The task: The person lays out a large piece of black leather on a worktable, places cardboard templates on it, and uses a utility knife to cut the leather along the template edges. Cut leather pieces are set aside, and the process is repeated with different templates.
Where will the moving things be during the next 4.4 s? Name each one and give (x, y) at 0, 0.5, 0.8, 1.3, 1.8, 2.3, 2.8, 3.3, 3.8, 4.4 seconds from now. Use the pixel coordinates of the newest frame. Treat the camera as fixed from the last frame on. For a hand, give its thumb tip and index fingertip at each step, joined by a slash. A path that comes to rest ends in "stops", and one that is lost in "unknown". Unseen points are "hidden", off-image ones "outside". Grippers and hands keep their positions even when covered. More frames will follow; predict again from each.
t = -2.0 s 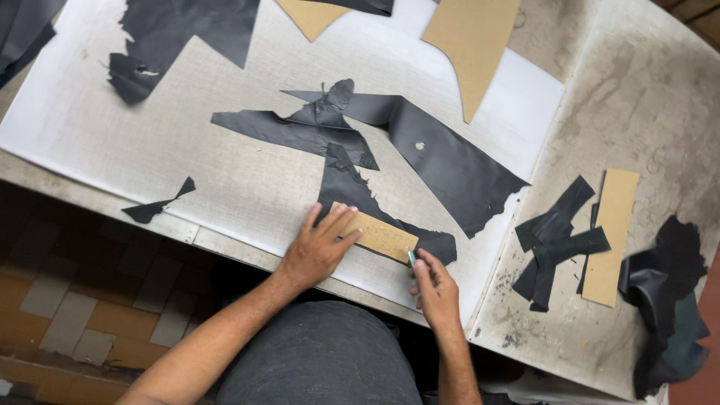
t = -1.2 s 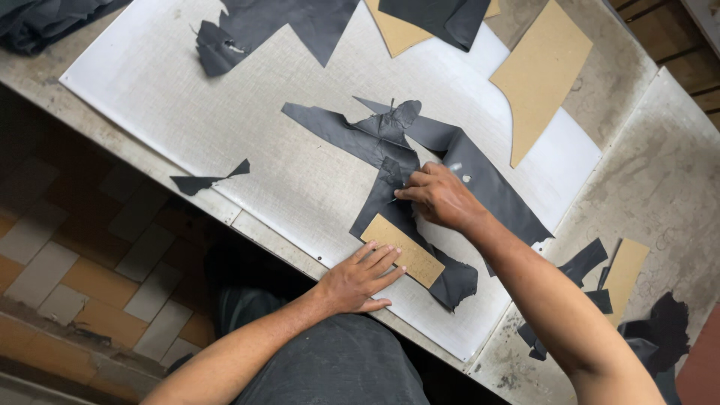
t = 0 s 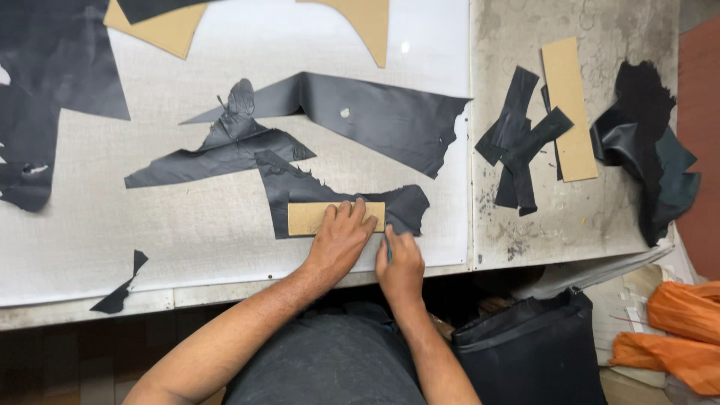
teal utility knife: (389, 245) (453, 252) (519, 175) (429, 188) (440, 168) (406, 220) (404, 219) (431, 224) (400, 208) (497, 225)
small rectangular cardboard template: (335, 218) (424, 257) (488, 180) (501, 184) (501, 184) (501, 184) (501, 184) (501, 184) (501, 184) (490, 193)
jagged L-shaped black leather scrap: (326, 192) (324, 193) (310, 198) (338, 251) hidden hidden hidden hidden hidden hidden
crumpled black leather scrap: (225, 152) (225, 152) (225, 152) (335, 222) hidden hidden hidden hidden hidden hidden
long triangular black leather piece with hole: (366, 117) (366, 117) (366, 117) (368, 127) (364, 119) (304, 200) (300, 214) stops
large irregular black leather piece: (51, 73) (51, 73) (51, 73) (51, 73) (51, 73) (51, 73) (51, 73) (15, 122) outside outside
left hand: (363, 231)/(372, 209) (411, 227)/(402, 206) (302, 194)/(305, 180) (326, 255)/(333, 240) (253, 112)/(234, 114) (154, 208)/(137, 202) outside (23, 239)/(10, 243) outside (196, 270)/(198, 247)
right hand: (385, 241)/(388, 225) (430, 237)/(439, 225) (483, 174)/(507, 153) (410, 190)/(413, 177) (419, 173)/(439, 158) (383, 226)/(395, 228) (378, 222)/(393, 228) (407, 219)/(419, 214) (376, 197)/(384, 193) (468, 189)/(493, 194)

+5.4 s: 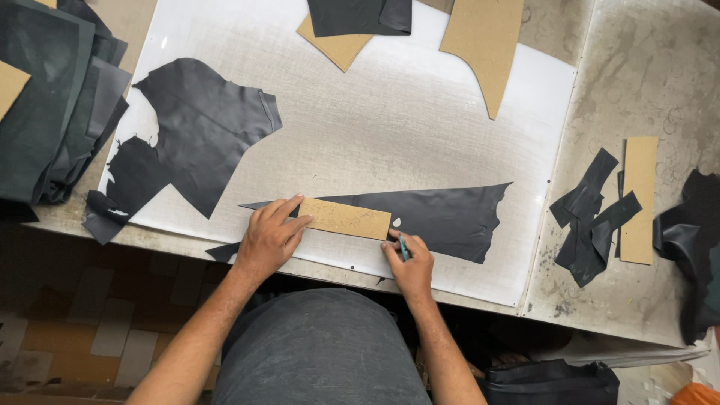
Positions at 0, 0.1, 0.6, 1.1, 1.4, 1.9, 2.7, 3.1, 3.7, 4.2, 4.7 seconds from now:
teal utility knife: (403, 247) (399, 252) (401, 238) (336, 177) (351, 164) (416, 230) (439, 300) (395, 253) (379, 256) (507, 270) (535, 259)
small rectangular cardboard template: (344, 219) (345, 218) (346, 220) (351, 233) (346, 226) (346, 225) (389, 232) (249, 142) (316, 207) (388, 157) (375, 155)
black leather strip: hidden hidden hidden hidden hidden hidden (336, 223) (359, 198) (391, 163) (421, 130) (472, 210)
bunch of black leather strips: (592, 219) (592, 219) (592, 219) (592, 219) (592, 219) (592, 219) (592, 219) (592, 219) (592, 219) (592, 219) (604, 237)
left hand: (303, 231)/(309, 219) (303, 230)/(309, 218) (314, 237)/(320, 221) (350, 274)/(344, 242) (353, 277)/(348, 243) (351, 256)/(351, 234) (375, 240)/(380, 228) (254, 160)/(241, 131) (332, 212)/(328, 194) (432, 142)/(423, 128) (479, 208)/(476, 199)
right hand: (386, 240)/(391, 228) (385, 243)/(388, 236) (391, 241)/(395, 229) (304, 222)/(295, 218) (328, 192)/(311, 190) (415, 231)/(409, 221) (440, 280)/(446, 271) (378, 258)/(381, 245) (373, 257)/(374, 244) (513, 273)/(524, 263) (622, 251)/(634, 246)

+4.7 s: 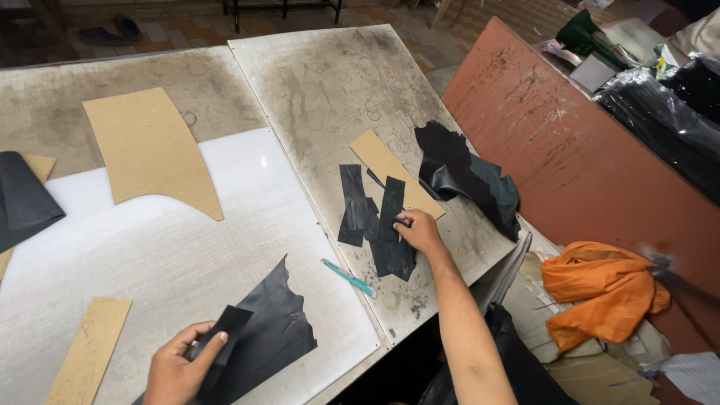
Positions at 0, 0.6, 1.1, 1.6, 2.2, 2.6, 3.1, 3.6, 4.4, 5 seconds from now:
black leather strip: (223, 343) (305, 314) (238, 304) (158, 316) (159, 303) (173, 302) (177, 328) (185, 329) hidden hidden
bunch of black leather strips: (380, 223) (378, 221) (350, 225) (187, 330) (202, 328) (230, 310) (212, 320) (219, 316) (201, 337) (182, 346)
left hand: (224, 337)/(222, 327) (315, 313)/(318, 304) (245, 306)/(222, 272) (178, 335)/(132, 332) (162, 323)/(156, 326) (182, 308)/(152, 312) (182, 311)/(175, 324) (207, 324)/(210, 324) (194, 348)/(204, 343) (161, 341)/(174, 337)
right hand: (396, 224)/(399, 213) (370, 189)/(380, 187) (335, 199)/(352, 186) (296, 211)/(303, 188) (188, 336)/(184, 300) (231, 303)/(233, 271) (228, 321)/(216, 305) (228, 324)/(222, 289) (358, 244)/(372, 230) (345, 244)/(348, 237)

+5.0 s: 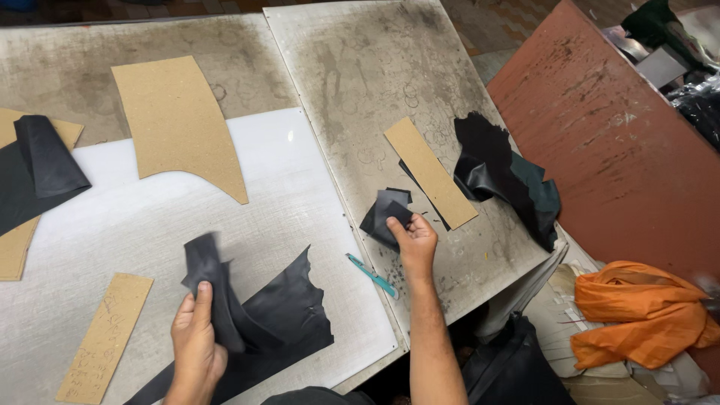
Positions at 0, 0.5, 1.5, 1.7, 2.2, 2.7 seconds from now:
bunch of black leather strips: (219, 292) (272, 304) (122, 371) outside outside outside
left hand: (206, 284)/(217, 282) (264, 296)/(270, 277) (88, 381)/(96, 353) outside outside outside
right hand: (391, 220)/(393, 213) (278, 266)/(277, 249) (178, 340)/(154, 312) (162, 343)/(149, 324) outside outside

